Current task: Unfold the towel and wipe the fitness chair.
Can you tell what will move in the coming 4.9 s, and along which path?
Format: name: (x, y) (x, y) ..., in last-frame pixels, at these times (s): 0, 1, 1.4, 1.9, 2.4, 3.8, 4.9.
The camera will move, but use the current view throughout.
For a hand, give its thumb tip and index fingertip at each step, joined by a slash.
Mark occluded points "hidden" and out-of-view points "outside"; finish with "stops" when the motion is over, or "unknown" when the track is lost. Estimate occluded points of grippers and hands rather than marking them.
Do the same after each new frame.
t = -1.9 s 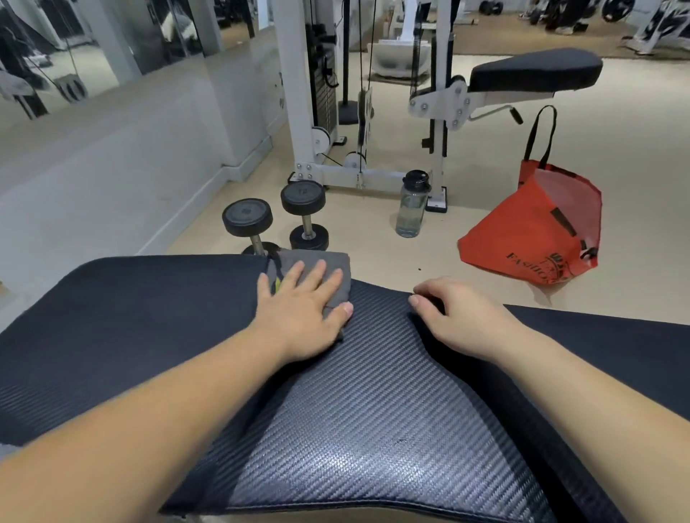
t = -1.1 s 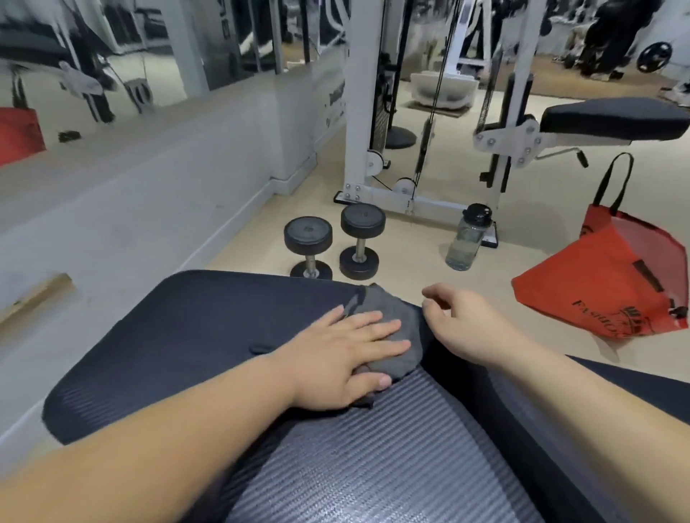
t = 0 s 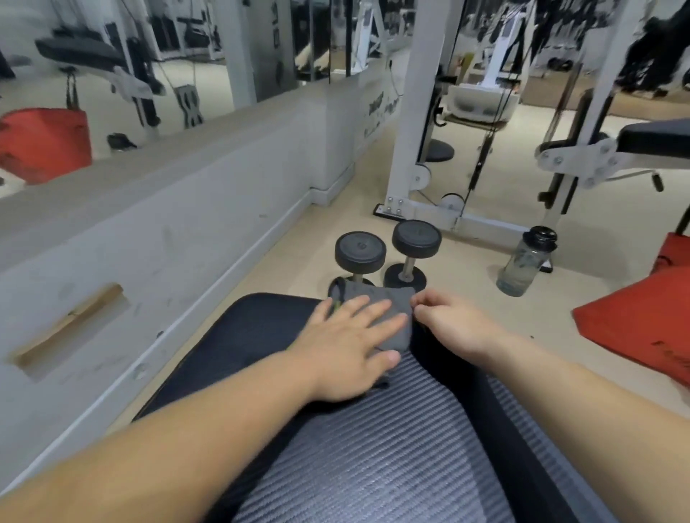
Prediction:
gray towel with black and lime-green trim: (374, 320) (230, 427) (241, 441) (333, 481) (497, 436) outside outside
left hand: (395, 346)/(401, 307) (296, 452)/(280, 391) (294, 470)/(283, 403) outside/(382, 437) (535, 498)/(540, 433) outside outside/(253, 498)
right hand: (414, 309)/(403, 311) (402, 376)/(399, 365) (455, 427)/(439, 388) (513, 409)/(503, 379) (601, 382)/(613, 423) (675, 472)/(636, 440) outside

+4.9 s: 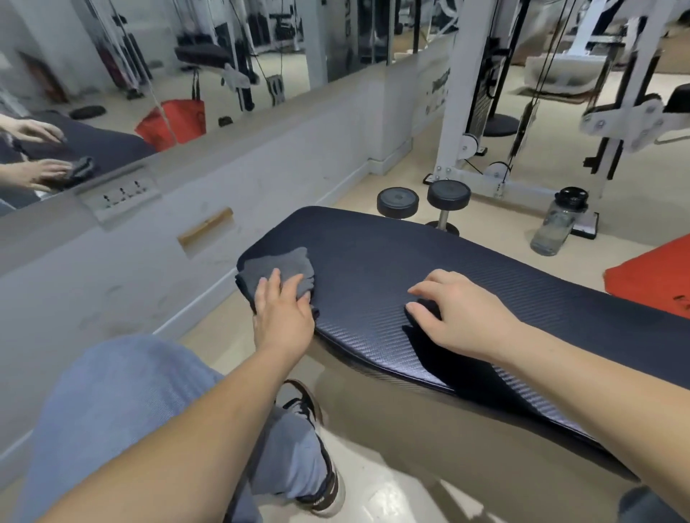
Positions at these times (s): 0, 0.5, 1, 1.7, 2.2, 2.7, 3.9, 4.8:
gray towel with black and lime-green trim: (277, 280) (404, 355) (505, 344) (612, 339) (594, 317) (641, 392) (610, 307) (596, 296)
left hand: (301, 294)/(299, 277) (455, 438)/(453, 386) (551, 387)/(561, 355) (645, 386)/(649, 341) (508, 334)/(531, 314) (510, 346)/(552, 332) (500, 292)/(513, 272) (569, 283)/(595, 264)
right hand: (410, 301)/(409, 290) (419, 291)/(418, 275) (576, 300)/(580, 293) outside/(686, 329) (576, 334)/(583, 309) (641, 425)/(664, 415) (581, 305)/(602, 305) (578, 290)/(599, 285)

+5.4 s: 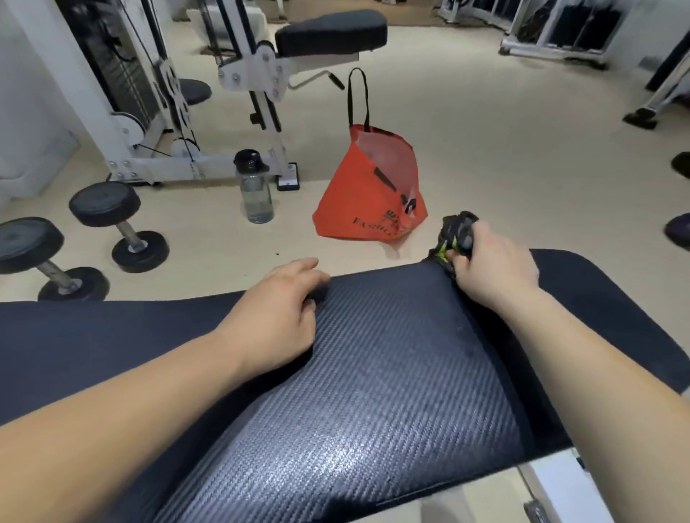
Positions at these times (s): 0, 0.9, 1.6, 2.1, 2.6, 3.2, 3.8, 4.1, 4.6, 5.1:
gray towel with black and lime-green trim: (458, 244) (447, 302) (534, 350) (548, 372) (315, 505) (497, 426) (683, 388) (653, 327) (554, 238) (413, 253)
left hand: (305, 302)/(327, 278) (388, 315)/(418, 288) (421, 327)/(453, 296) (348, 371)/(389, 333) (249, 431)/(295, 380) (371, 522)/(398, 485) (498, 421)/(511, 395) (486, 357)/(499, 348) (485, 346)/(497, 336) (321, 340)/(343, 337)
right hand: (458, 251)/(474, 246) (434, 322)/(449, 304) (496, 358)/(518, 341) (531, 385)/(561, 375) outside (522, 481)/(532, 446) (683, 374)/outside (645, 308)/(685, 317) (549, 235)/(569, 240) (407, 247)/(424, 250)

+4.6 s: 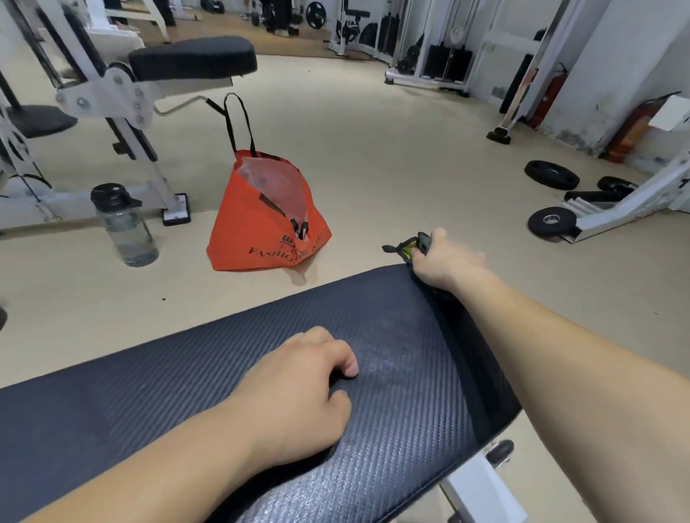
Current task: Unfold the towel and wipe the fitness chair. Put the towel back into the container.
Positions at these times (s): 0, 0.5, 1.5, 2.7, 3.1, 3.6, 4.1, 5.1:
gray towel with black and lime-green trim: (420, 250) (277, 287) outside outside hidden hidden hidden outside
left hand: (345, 385)/(359, 370) (111, 439)/(149, 424) outside unknown
right hand: (415, 247)/(434, 250) (267, 281)/(290, 281) outside/(17, 476) outside unknown

